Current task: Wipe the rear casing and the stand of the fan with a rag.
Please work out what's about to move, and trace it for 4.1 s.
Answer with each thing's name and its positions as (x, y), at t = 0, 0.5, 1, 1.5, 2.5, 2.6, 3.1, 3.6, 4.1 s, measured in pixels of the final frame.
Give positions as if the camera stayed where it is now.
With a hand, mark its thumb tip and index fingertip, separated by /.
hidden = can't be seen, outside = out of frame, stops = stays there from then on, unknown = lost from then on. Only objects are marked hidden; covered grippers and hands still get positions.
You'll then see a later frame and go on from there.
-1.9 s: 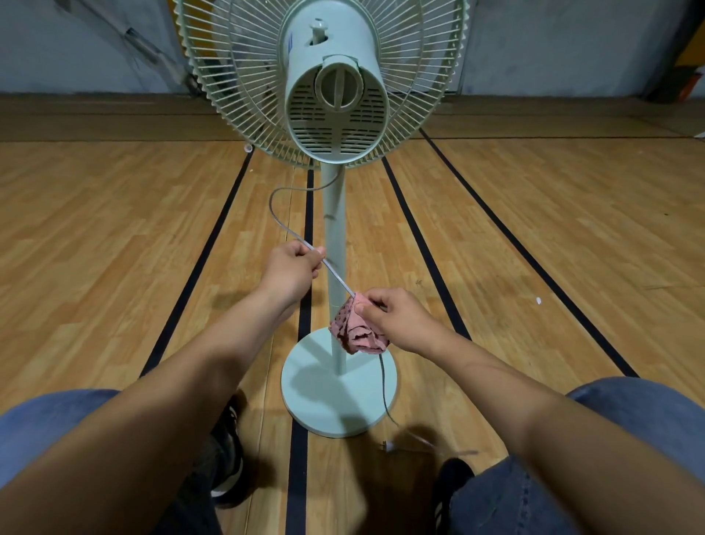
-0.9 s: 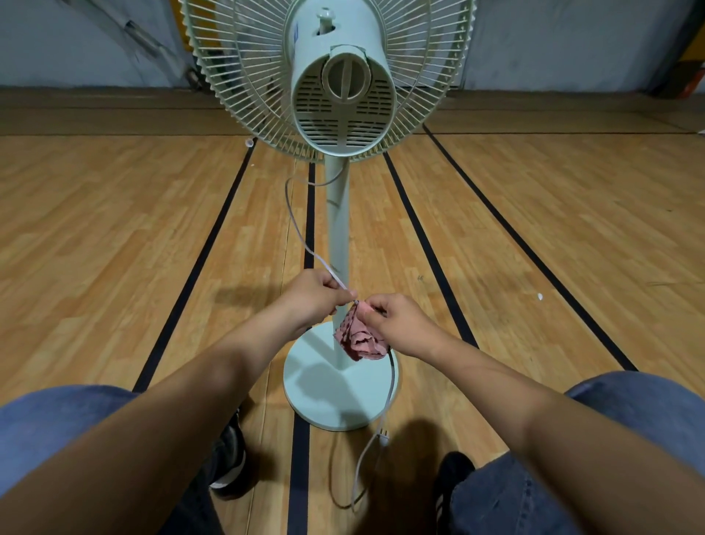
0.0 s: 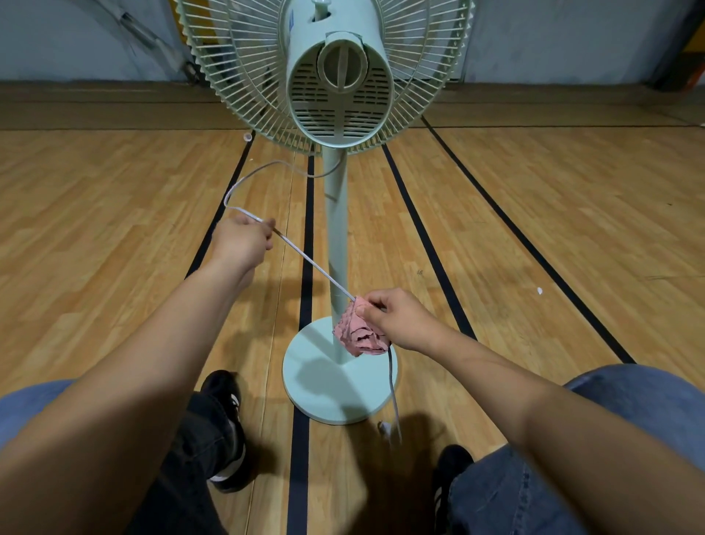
gray power cord with plug: (270, 227) (302, 249) (298, 246) (264, 226) (321, 260) (321, 260) (322, 266) (281, 247) (325, 263)
left hand: (270, 221)/(269, 227) (330, 263)/(323, 275) (349, 276)/(335, 283) (302, 236)/(299, 242) (343, 273)/(328, 280) (340, 270)/(328, 278) (305, 245)/(305, 250) (239, 219)/(244, 225) (340, 271)/(325, 276)
right hand: (361, 306)/(368, 321) (360, 306)/(368, 323) (354, 290)/(364, 313) (356, 295)/(365, 314) (356, 299)/(369, 320) (354, 298)/(368, 318) (356, 297)/(369, 315) (358, 304)/(369, 319) (359, 304)/(377, 317)

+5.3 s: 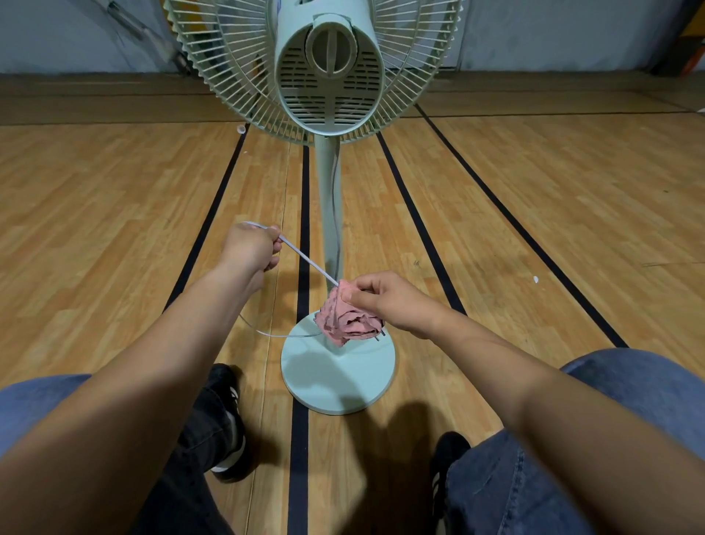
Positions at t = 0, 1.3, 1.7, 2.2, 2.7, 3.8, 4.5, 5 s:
pink rag: (346, 317) (348, 318) (370, 291) (356, 307) (365, 303) (376, 331) (369, 379) (363, 369)
gray power cord with plug: (297, 252) (319, 252) (327, 271) (324, 266) (327, 274) (361, 375) (324, 384) (318, 382)
left hand: (274, 229)/(280, 233) (343, 282)/(340, 280) (311, 258)/(314, 263) (304, 256)/(310, 258) (305, 264)/(310, 265) (339, 373)/(334, 384) (334, 446)/(332, 461) (337, 417)/(336, 438)
right hand: (346, 294)/(345, 308) (350, 306)/(347, 314) (375, 283)/(367, 291) (359, 299)/(346, 294) (364, 306)/(354, 298) (377, 330)/(374, 326) (373, 381)/(366, 375) (363, 364)/(360, 363)

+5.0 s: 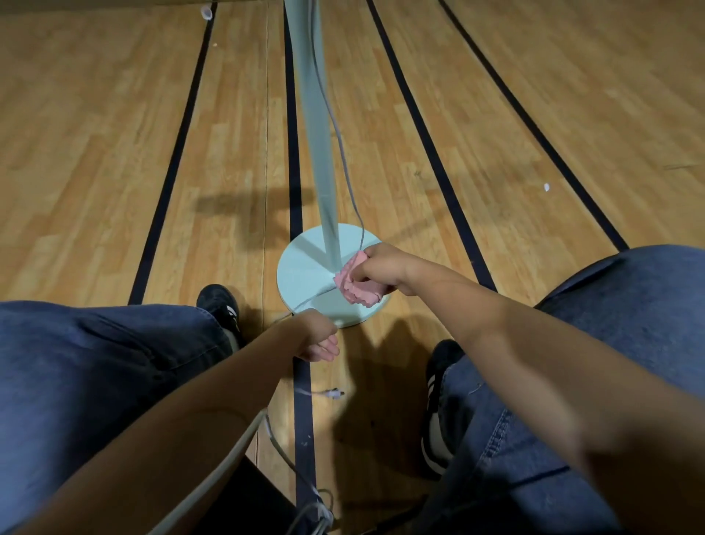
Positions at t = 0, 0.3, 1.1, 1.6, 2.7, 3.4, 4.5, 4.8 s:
pink rag: (359, 282) (358, 258) (347, 195) (339, 159) outside outside outside outside
gray power cord with plug: (314, 298) (320, 299) (355, 215) stops
pale green pedestal fan: (316, 121) (316, 121) (316, 121) (316, 121) outside outside outside outside
left hand: (335, 330)/(335, 348) (325, 275)/(329, 290) (315, 179)/(312, 180) (311, 108)/(304, 101) outside outside outside outside
right hand: (360, 278)/(357, 277) (342, 237)/(344, 243) (368, 185)/(361, 171) (335, 155)/(327, 144) outside outside outside outside

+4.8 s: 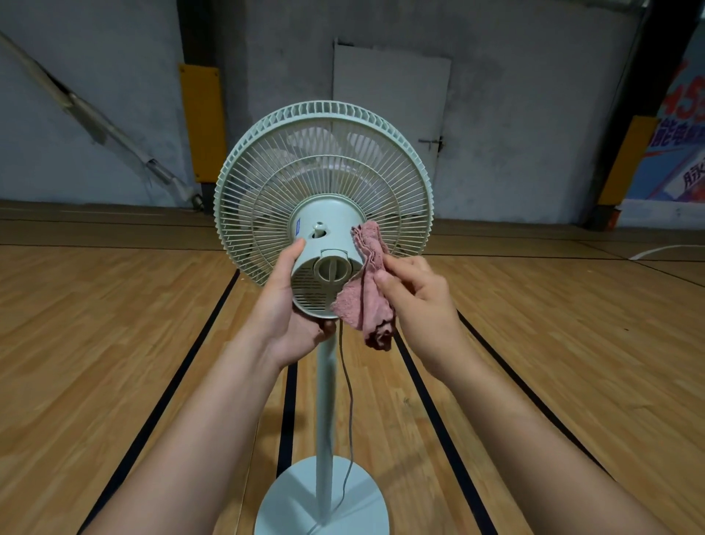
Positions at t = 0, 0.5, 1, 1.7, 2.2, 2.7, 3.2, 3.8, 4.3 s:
pink rag: (367, 287) (376, 245) (374, 263) (362, 296) (368, 272) (368, 311) (369, 278) (354, 330) (370, 351)
pale green pedestal fan: (328, 252) (333, 253) (328, 249) (328, 247) (329, 247) (335, 243) (338, 249) (337, 246) (344, 251)
left hand: (313, 239)/(355, 260) (310, 243)/(348, 270) (354, 262)/(302, 221) (361, 258)/(306, 215) (363, 261)/(307, 218) (369, 256)/(309, 215) (372, 264)/(310, 219) (375, 259)/(314, 217) (358, 274)/(336, 266)
right hand: (379, 274)/(373, 252) (380, 240)/(371, 231) (373, 253)/(366, 237) (368, 279)/(352, 277) (372, 262)/(356, 258) (374, 299)/(358, 289) (371, 276)/(354, 265) (361, 315)/(348, 304) (378, 342)/(356, 342)

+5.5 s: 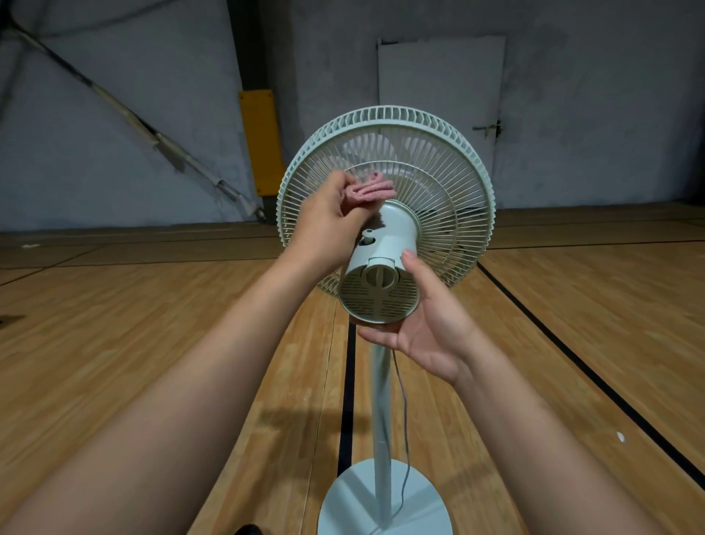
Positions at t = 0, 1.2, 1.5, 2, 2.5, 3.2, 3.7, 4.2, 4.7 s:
pink rag: (369, 191) (363, 236) (354, 215) (358, 260) (353, 221) (364, 336) (347, 292) (381, 345) (344, 301)
left hand: (374, 204)/(368, 197) (353, 242)/(374, 238) (352, 225)/(372, 221) (357, 272)/(385, 261) (353, 234)/(371, 230) (347, 296)/(363, 288) (339, 279)/(355, 266) (356, 314)/(382, 308) (333, 265)/(351, 255)
right hand: (401, 256)/(372, 265) (408, 259)/(378, 271) (404, 265)/(376, 274) (411, 260)/(382, 270) (411, 266)/(382, 272) (393, 260)/(413, 235) (373, 275)/(420, 237) stops

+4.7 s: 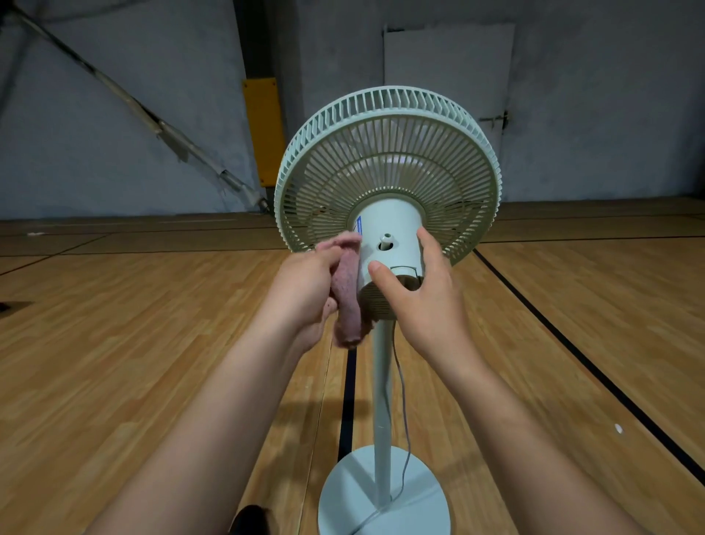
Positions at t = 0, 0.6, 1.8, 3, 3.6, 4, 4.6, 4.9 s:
pink rag: (347, 287) (369, 248) (360, 286) (372, 347) (417, 333) (448, 226) (377, 233) (378, 217)
pale green pedestal fan: (390, 249) (389, 249) (387, 232) (375, 231) (375, 231) (374, 231) (366, 231) (367, 231)
left hand: (336, 252)/(354, 242) (369, 263)/(387, 240) (356, 231)/(359, 262) (359, 309)/(374, 303) (346, 274)/(357, 297) (340, 223)/(394, 270) (357, 216)/(404, 250) (355, 217)/(401, 249)
right hand: (375, 264)/(422, 226) (407, 253)/(421, 227) (389, 213)/(408, 202) (409, 300)/(400, 325) (410, 308)/(402, 287) (439, 222)/(441, 212) (385, 246)/(381, 226) (390, 229)/(385, 205)

